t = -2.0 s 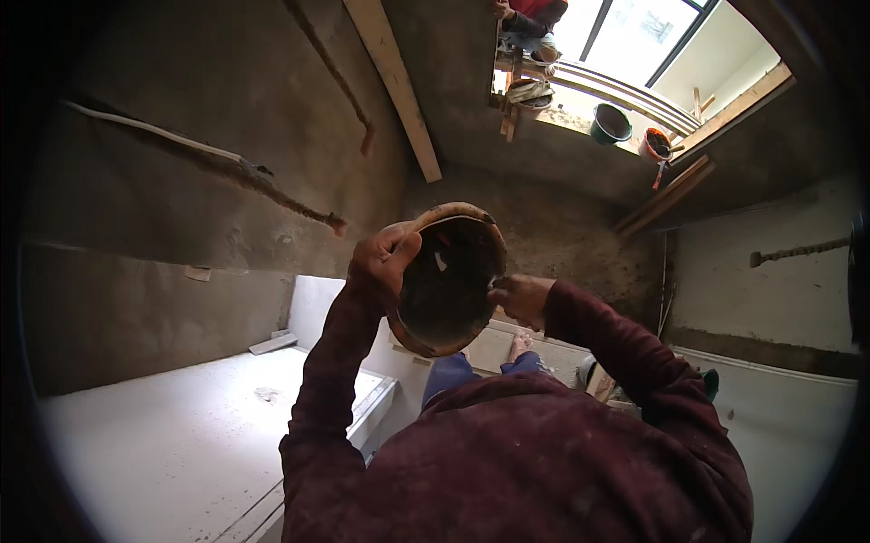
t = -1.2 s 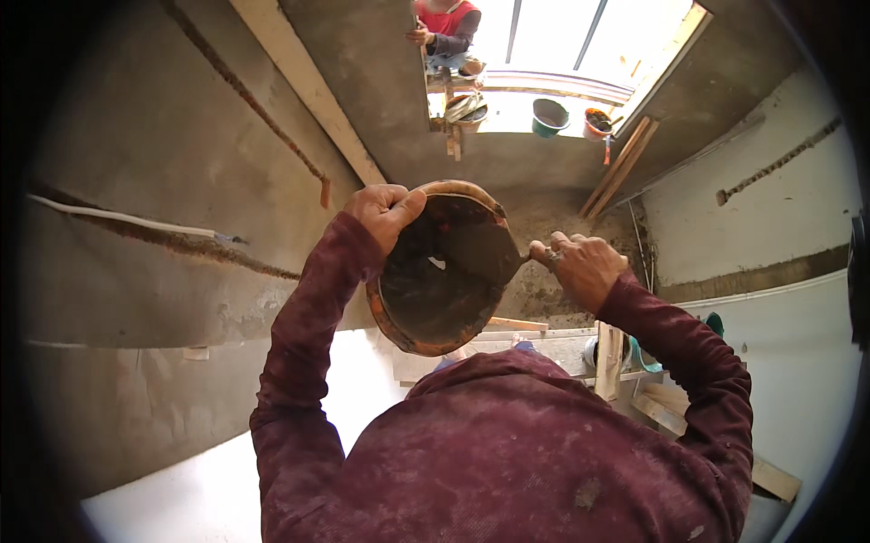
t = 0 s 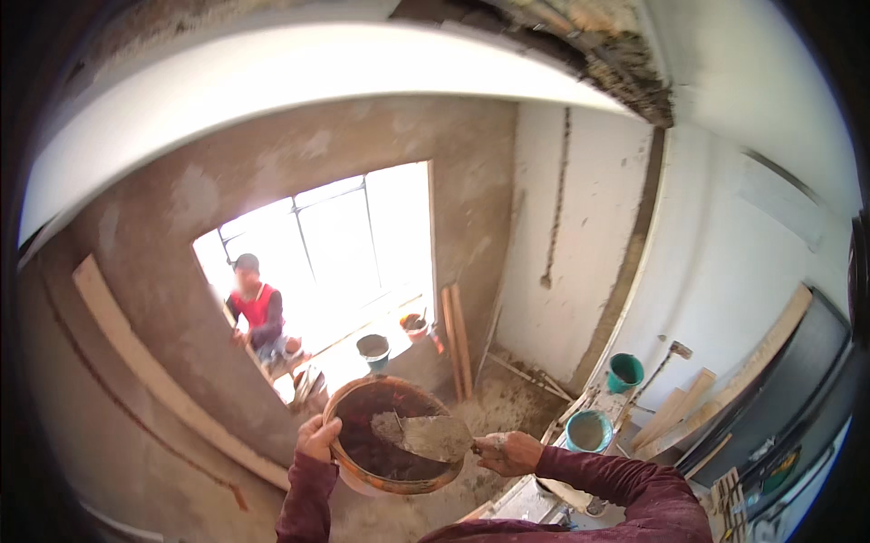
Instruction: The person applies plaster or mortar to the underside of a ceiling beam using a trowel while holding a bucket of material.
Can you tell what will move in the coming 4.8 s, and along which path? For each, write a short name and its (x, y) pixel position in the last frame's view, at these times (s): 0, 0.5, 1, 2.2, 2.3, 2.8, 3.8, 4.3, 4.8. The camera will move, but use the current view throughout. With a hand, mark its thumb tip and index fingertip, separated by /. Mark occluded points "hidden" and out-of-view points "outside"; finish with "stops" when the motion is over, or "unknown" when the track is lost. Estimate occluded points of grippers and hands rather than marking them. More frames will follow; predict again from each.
orange plastic bucket: (394, 437) (456, 333) (600, 230) (625, 205) (629, 208) (620, 215) (493, 399) (494, 404) (552, 325)
metal masonry trowel: (449, 440) (572, 319) (724, 111) (736, 89) (732, 89) (687, 43) (559, 417) (513, 442) (685, 276)
left hand: (335, 420)/(343, 421) (383, 279)/(414, 281) (517, 136)/(539, 143) (560, 104)/(560, 115) (569, 107)/(569, 117) (551, 110)/(563, 130) (486, 300)/(495, 325) (483, 325)/(477, 334) (498, 232)/(509, 253)
right hand: (485, 464)/(479, 445) (593, 377)/(594, 356) (765, 196)/(769, 208) (774, 164)/(782, 179) (771, 161)/(779, 175) (739, 109)/(748, 130) (599, 420)/(589, 410) (544, 471)/(542, 451) (703, 364)/(707, 340)

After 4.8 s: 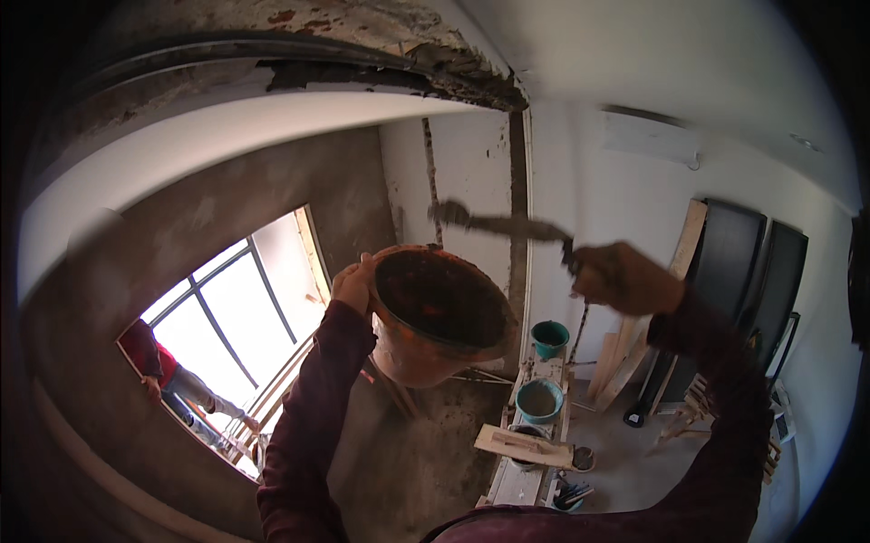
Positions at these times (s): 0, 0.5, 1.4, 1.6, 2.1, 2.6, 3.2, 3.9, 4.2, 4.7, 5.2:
orange plastic bucket: (438, 315) (456, 257) (427, 220) (434, 209) (453, 231) (446, 219) (444, 255) (442, 274) (445, 314) (435, 370) (436, 385)
metal masonry trowel: (533, 229) (537, 59) (510, 33) (547, 42) (494, 67) (526, 36) (545, 168) (572, 63) (534, 308) (478, 384) (478, 408)
left hand: (366, 251)/(381, 266) (376, 183)/(393, 203) (342, 140)/(360, 173) (324, 135)/(350, 157) (366, 147)/(387, 178) (342, 133)/(370, 160) (358, 173)/(374, 206) (364, 192)/(377, 217) (385, 220)/(401, 244) (399, 283)/(409, 303) (386, 314)/(392, 338)
right hand: (577, 288)/(574, 271) (587, 106)/(600, 118) (564, 71)/(578, 85) (596, 99)/(595, 99) (539, 94)/(555, 104) (576, 74)/(582, 88) (594, 212)/(598, 203) (628, 110)/(622, 100) (587, 301)/(579, 286) (516, 371)/(519, 368) (521, 423)/(507, 404)

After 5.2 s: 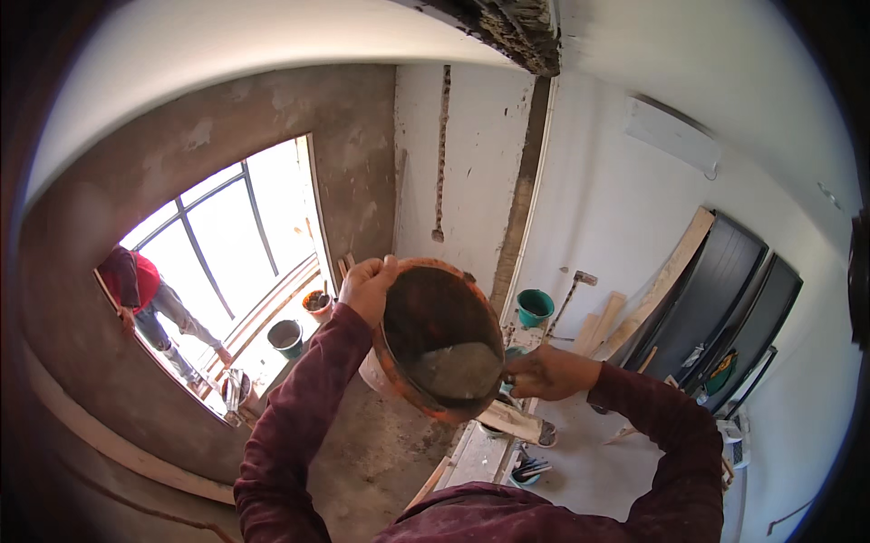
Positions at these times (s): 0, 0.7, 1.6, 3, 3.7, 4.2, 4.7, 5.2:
orange plastic bucket: (432, 339) (424, 240) (389, 200) (484, 143) (481, 148) (496, 149) (509, 126) (507, 134)
metal masonry trowel: (473, 371) (514, 240) (475, 135) (606, 20) (575, 13) outside (607, 6) (590, 16)
left hand: (390, 255)/(391, 282) (346, 149)/(364, 184) (293, 143)/(314, 157) (398, 53)/(404, 69) (419, 54)/(415, 82) (430, 55)/(428, 79) (419, 35)/(416, 39) (431, 45)/(423, 39)
right hand: (516, 394)/(504, 372) (557, 307)/(555, 299) (517, 191)/(516, 172) (653, 81)/(658, 72) (613, 68)/(618, 55) (600, 44)/(611, 40) (653, 61)/(650, 44) (625, 66)/(629, 59)

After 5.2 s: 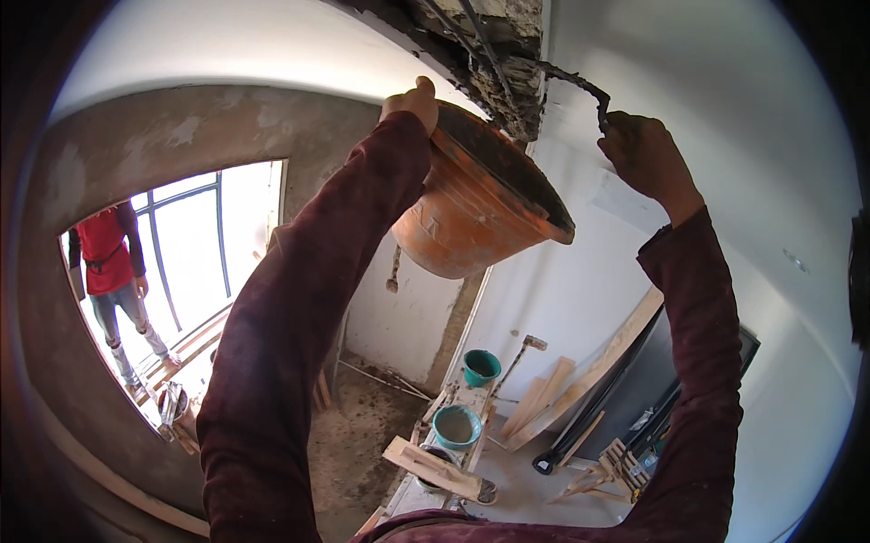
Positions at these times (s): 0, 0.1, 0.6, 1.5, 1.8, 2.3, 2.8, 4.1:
orange plastic bucket: (478, 194) (478, 197) (471, 184) (468, 182) (430, 188) (392, 256) (336, 338) (263, 436)
metal masonry trowel: (582, 84) (572, 74) (625, 69) (607, 65) (544, 120) (541, 115) (484, 108) hidden
left hand: (422, 92)/(416, 85) (424, 92)/(417, 90) (409, 81)/(408, 77) (409, 76)/(407, 74) (384, 77)/(368, 98) (339, 153)/(341, 179) (252, 282)/(278, 292) (190, 413)/(197, 421)
right hand: (607, 138)/(612, 131) (598, 127)/(605, 119) (662, 146)/(665, 141) (649, 142)/(649, 133) (564, 192)/(570, 169) (536, 182)/(549, 156) (488, 161)/(491, 161) (357, 371)/(343, 356)

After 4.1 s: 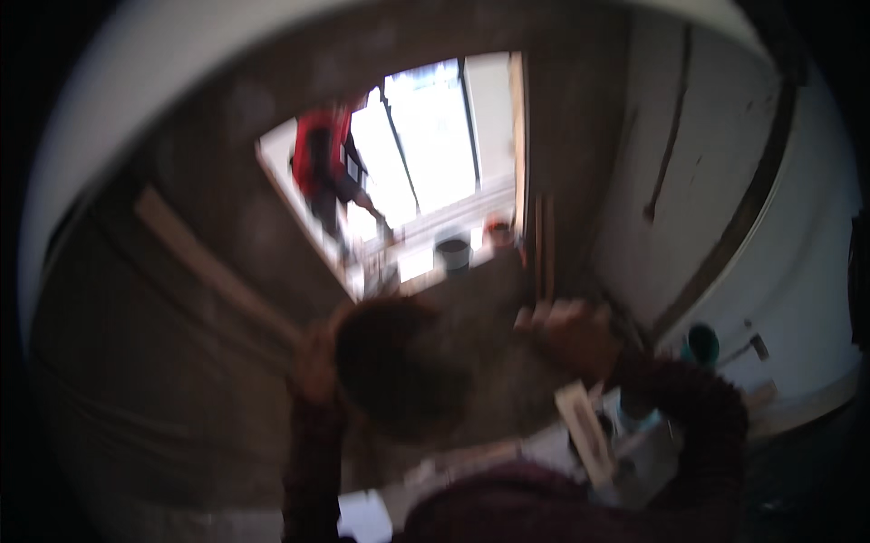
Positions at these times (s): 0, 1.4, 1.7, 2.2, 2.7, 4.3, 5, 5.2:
orange plastic bucket: (401, 367) (451, 366) (505, 347) (591, 284) (642, 287) (591, 242) (447, 340) (454, 352)
metal masonry trowel: hidden (551, 340) (782, 118) hidden hidden (747, 11) hidden hidden
left hand: (327, 329)/(338, 335) (360, 321)/(374, 339) (420, 303)/(432, 323) (514, 193)/(526, 224) (601, 153)/(604, 197) (499, 140)/(529, 156) (367, 316)/(382, 328) (370, 337)/(385, 347)
right hand: (541, 334)/(530, 311) (601, 393)/(610, 360) (791, 221)/(803, 188) unknown

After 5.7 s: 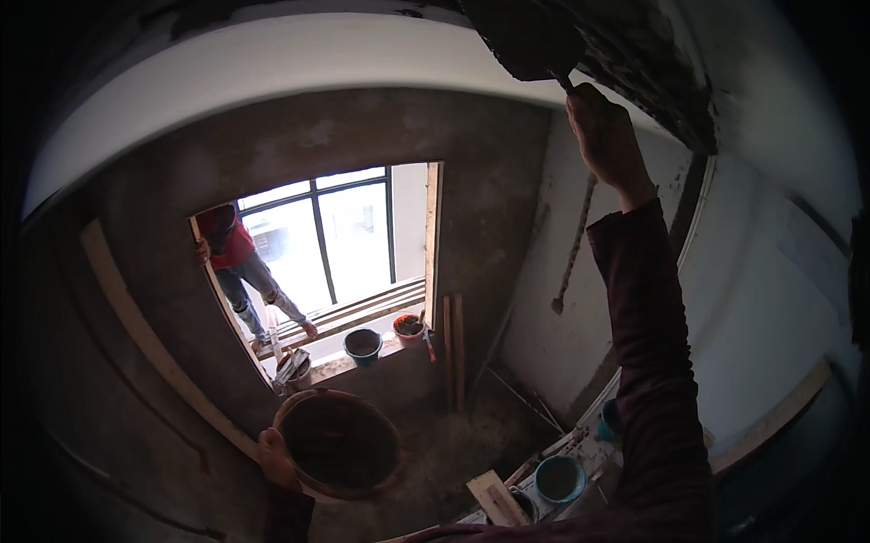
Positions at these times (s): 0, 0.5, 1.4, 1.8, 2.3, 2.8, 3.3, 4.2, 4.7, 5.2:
orange plastic bucket: (337, 444) (338, 440) (338, 475) (340, 477) (334, 477) (354, 481) (360, 462) (279, 458) (295, 493) (317, 475)
metal masonry trowel: (540, 46) (555, 61) (666, 136) (661, 107) (651, 119) (508, 369) (430, 458) (324, 480) (319, 502) (395, 515)
left hand: (270, 427)/(284, 432) (274, 421)/(287, 430) (299, 466)/(303, 482) (299, 469)/(304, 484) (297, 467)/(302, 478) (314, 456)/(316, 469) (312, 420)/(308, 435) (248, 375)/(254, 397) (259, 420)/(261, 441) (272, 426)/(272, 443)
right hand: (565, 102)/(570, 107) (579, 119)/(581, 120) (657, 255)/(680, 223) (632, 220)/(668, 198) (605, 230)/(639, 201) (476, 506)/(487, 488) (466, 497)/(471, 474) (376, 484)/(356, 464) (369, 527)/(353, 507) outside

